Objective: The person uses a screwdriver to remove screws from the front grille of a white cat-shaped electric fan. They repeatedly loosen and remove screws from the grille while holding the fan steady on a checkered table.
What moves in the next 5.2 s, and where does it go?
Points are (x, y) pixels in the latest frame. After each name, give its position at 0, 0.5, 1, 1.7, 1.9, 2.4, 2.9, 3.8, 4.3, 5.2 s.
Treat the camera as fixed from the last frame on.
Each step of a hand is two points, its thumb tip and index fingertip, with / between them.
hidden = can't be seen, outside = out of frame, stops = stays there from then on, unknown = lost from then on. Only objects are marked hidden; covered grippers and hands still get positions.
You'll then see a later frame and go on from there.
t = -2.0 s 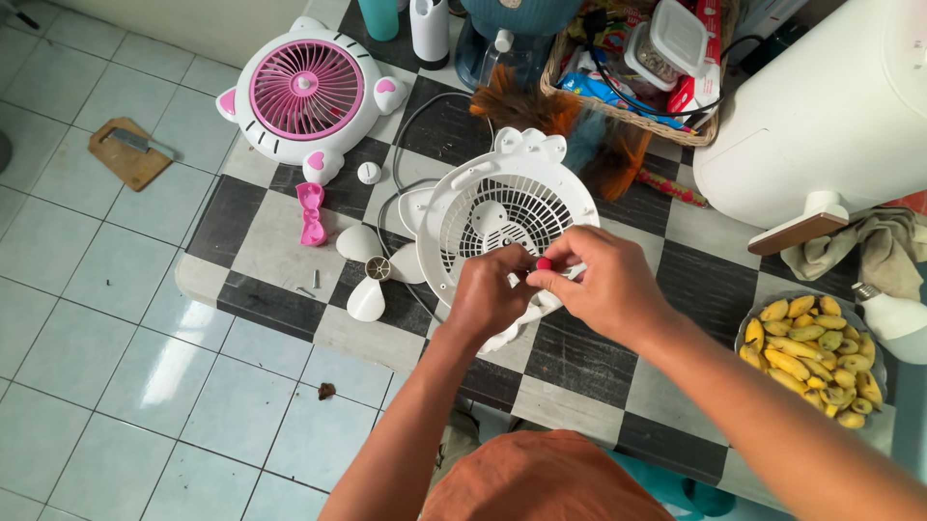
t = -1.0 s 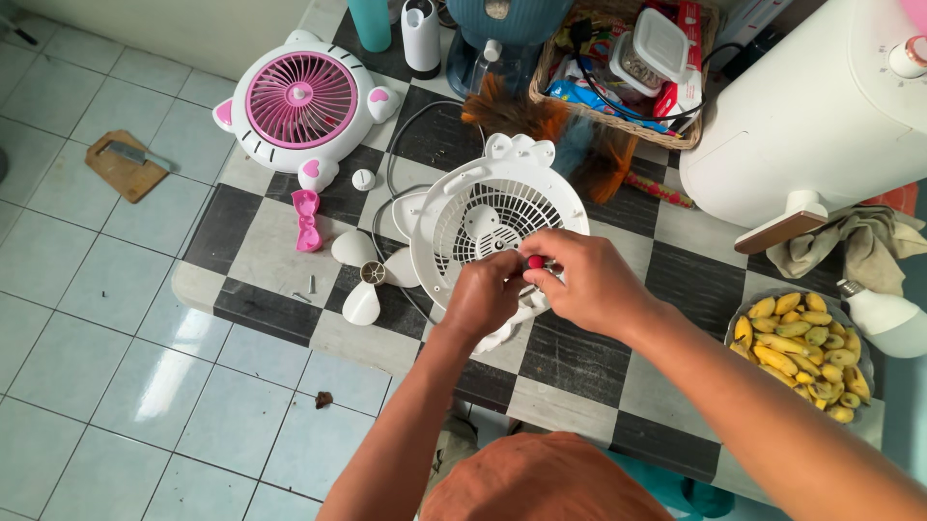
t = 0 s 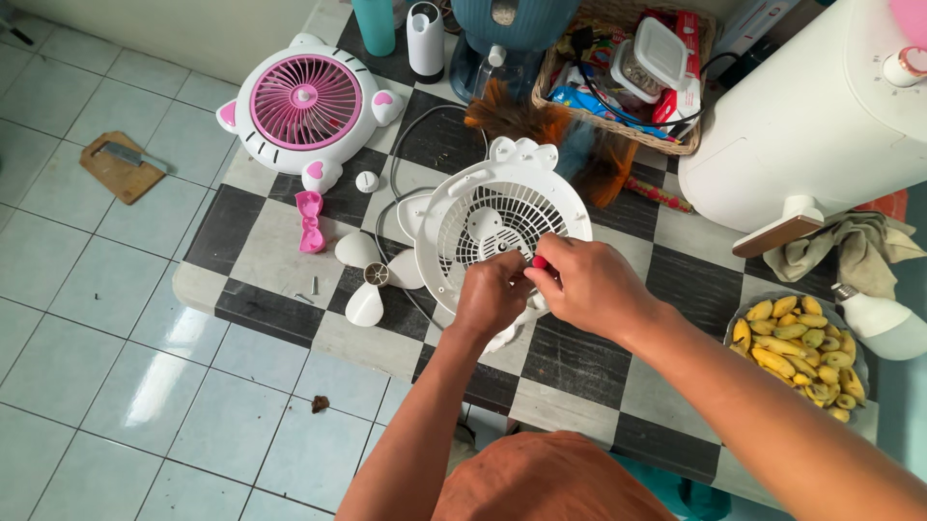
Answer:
red and black screwdriver: (537, 263) (541, 263) (537, 273) (568, 260) (605, 258) (610, 265) (609, 255) (584, 262) (570, 264) (538, 274)
left hand: (530, 281)/(528, 271) (534, 278)/(520, 277) (515, 292)/(517, 270) (505, 290)/(486, 243) (520, 294)/(483, 221) (518, 286)/(502, 231) (513, 295)/(500, 224) (525, 301)/(490, 232) stops
right hand: (530, 275)/(548, 266) (532, 279)/(549, 258) (553, 282)/(541, 266) (580, 266)/(568, 248) (616, 257)/(614, 242) (619, 262)/(618, 246) (616, 257)/(616, 238) (603, 278)/(603, 251) (583, 285)/(583, 255) (537, 284)/(553, 279)

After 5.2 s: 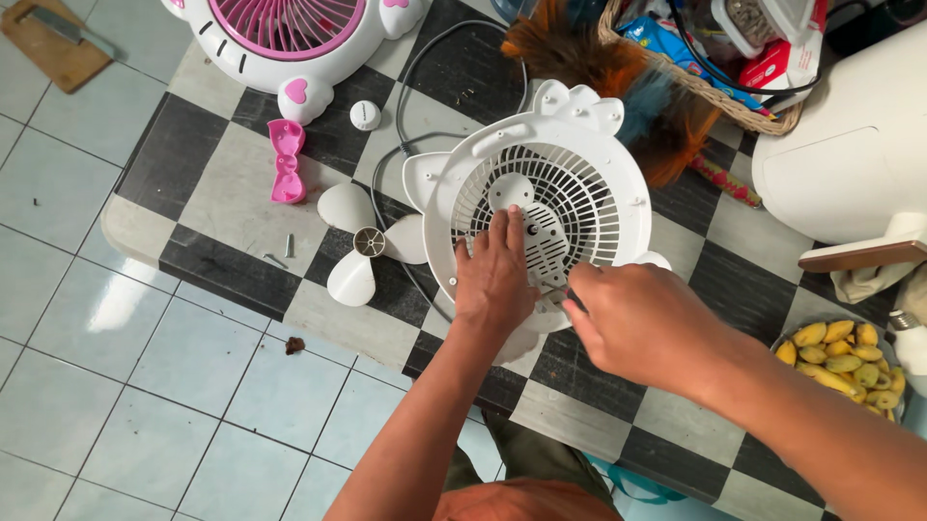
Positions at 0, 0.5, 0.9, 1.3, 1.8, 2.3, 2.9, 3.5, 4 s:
red and black screwdriver: (571, 295) (569, 294) (566, 292) (566, 292) (590, 276) (581, 284) (567, 281) (587, 291) (569, 282)
left hand: (537, 296)/(509, 206) (534, 301)/(508, 211) (559, 304)/(563, 277) (483, 304)/(437, 294) (494, 284)/(493, 265) stops
right hand: (569, 309)/(589, 304) (623, 313)/(610, 305) (592, 315)/(593, 301) (579, 296)/(592, 312) (607, 288)/(597, 279) (573, 297)/(586, 285) (621, 311)/(586, 287) (601, 313)/(598, 313) (599, 300)/(599, 289)

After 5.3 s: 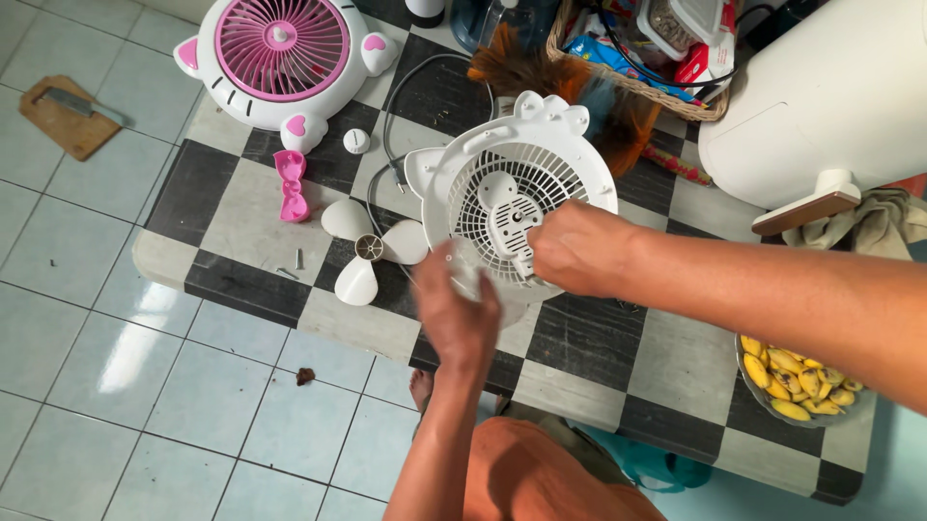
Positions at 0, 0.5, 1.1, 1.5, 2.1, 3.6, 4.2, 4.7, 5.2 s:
left hand: (478, 273)/(452, 245) (534, 261)/(535, 258) (538, 263)/(535, 258) (543, 260)/(548, 247) (538, 254)/(540, 248) (540, 251)/(536, 241) (560, 251)/(553, 233) (554, 256)/(547, 242) (542, 256)/(536, 247)
right hand: (562, 264)/(570, 259) (534, 249)/(575, 243) (556, 269)/(568, 228) (560, 252)/(583, 246) (562, 263)/(563, 245) (553, 253)/(575, 240) (560, 257)/(574, 221) (568, 249)/(568, 234) (560, 254)/(575, 247)

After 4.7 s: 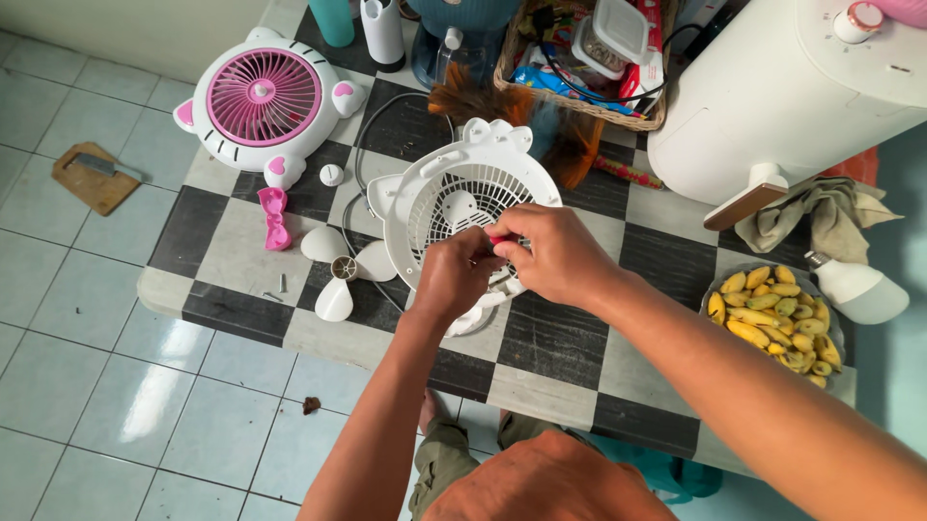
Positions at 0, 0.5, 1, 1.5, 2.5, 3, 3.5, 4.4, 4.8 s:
red and black screwdriver: (497, 240) (492, 245) hidden hidden (583, 230) (589, 262) (591, 273) (593, 304) (638, 347)
left hand: (501, 260)/(494, 248) (494, 262)/(487, 254) (492, 261)/(493, 252) (491, 258)/(490, 252) (490, 269)/(475, 220) (493, 270)/(477, 216) (481, 251)/(458, 205) (462, 309)/(464, 271) (461, 309)/(473, 284)
right hand: (495, 247)/(495, 235) (493, 254)/(504, 246) (496, 263)/(486, 250) (498, 262)/(480, 254) (610, 239)/(619, 225) (602, 261)/(611, 253) (597, 274)/(603, 259) (600, 314)/(600, 301) (655, 361)/(654, 338)

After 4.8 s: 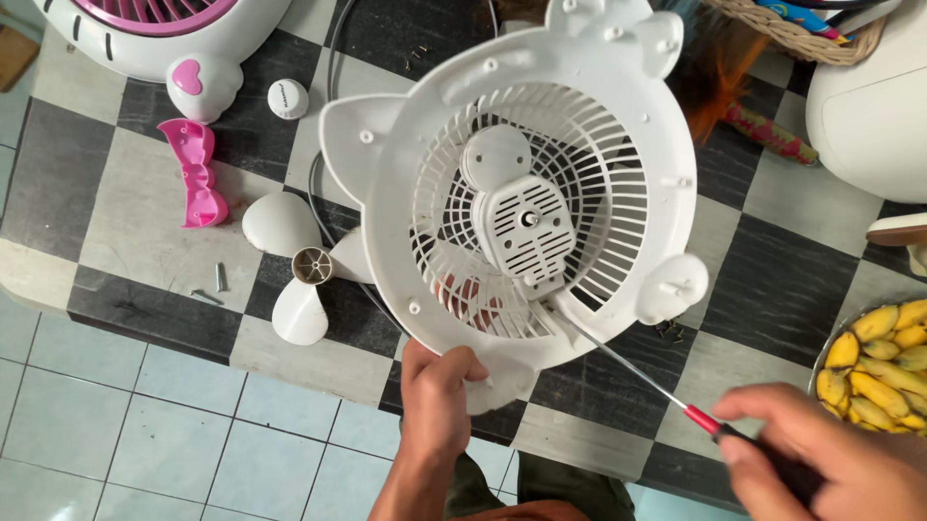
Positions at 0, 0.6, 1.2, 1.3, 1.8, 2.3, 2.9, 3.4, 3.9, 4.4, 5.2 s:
white cat-shaped fan housing with grille and motor: (524, 207) (512, 186) (494, 196) (491, 196) (482, 206) (453, 217) (451, 241) (470, 256) (479, 282) (453, 281) (479, 284)
red and black screwdriver: (702, 420) (784, 463) (786, 462) (782, 458) (659, 395) (605, 385) (607, 388) (620, 396) (569, 382) (573, 410) (610, 445)
left hand: (472, 365)/(490, 312) (437, 432)/(448, 296) (435, 435)/(440, 301) (436, 439)/(441, 305) (452, 423)/(424, 323) (425, 425)/(444, 320) (411, 447)/(413, 284) (418, 485)/(390, 281) (418, 500)/(394, 302) (390, 516)/(384, 311) outside/(414, 328)
right hand: (725, 448)/(728, 414) (807, 476)/(805, 438) (815, 475)/(811, 442) (811, 473)/(807, 440) (692, 416)/(682, 389) (615, 406)/(597, 388) (607, 414)/(605, 389) (641, 403)/(599, 404) (667, 459)/(597, 383) (604, 439)/(582, 436) (651, 498)/(606, 457)

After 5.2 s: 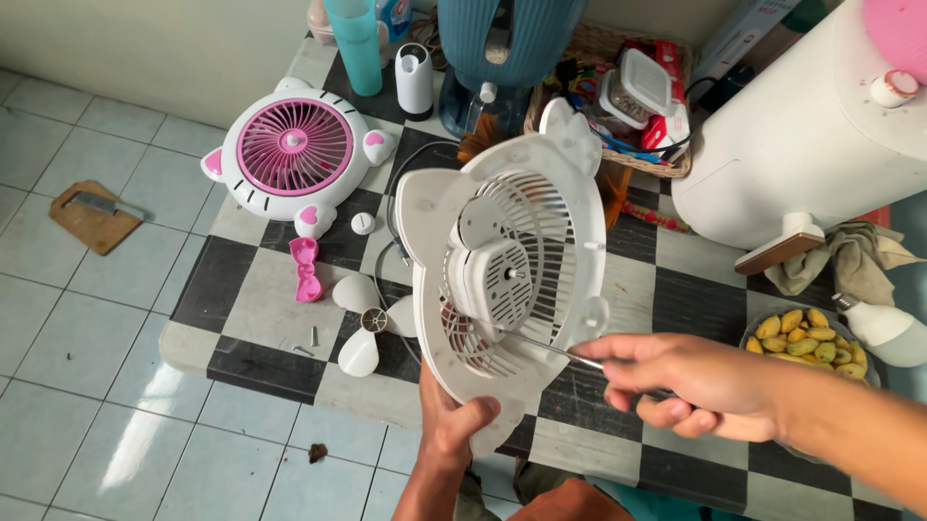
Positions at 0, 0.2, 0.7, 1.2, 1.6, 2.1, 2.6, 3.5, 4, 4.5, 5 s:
white cat-shaped fan housing with grille and motor: (505, 268) (511, 273) (496, 272) (499, 271) (489, 276) (491, 266) (480, 265) (485, 266) (494, 265) (478, 265) (479, 273)
red and black screwdriver: (594, 363) (589, 364) (595, 381) (571, 356) (558, 361) (574, 349) (587, 367) (599, 371) (593, 356) (596, 345) (589, 367)
left hand: (486, 406)/(469, 311) (490, 409)/(462, 306) (484, 404)/(464, 314) (476, 414)/(460, 313) (477, 404)/(459, 315) (472, 403)/(453, 312) (466, 398)/(460, 315) (467, 411)/(467, 324) (472, 414)/(468, 331) (457, 408)/(455, 307) (449, 421)/(462, 308)
right hand: (621, 381)/(595, 379) (608, 372)/(597, 375) (591, 401)/(566, 360) (599, 375)/(588, 367) (602, 402)/(566, 354) (601, 369)/(587, 356) (602, 397)/(577, 362) (612, 408)/(578, 362) (611, 377)/(605, 361) (616, 382)/(626, 345) (664, 410)/(618, 385)

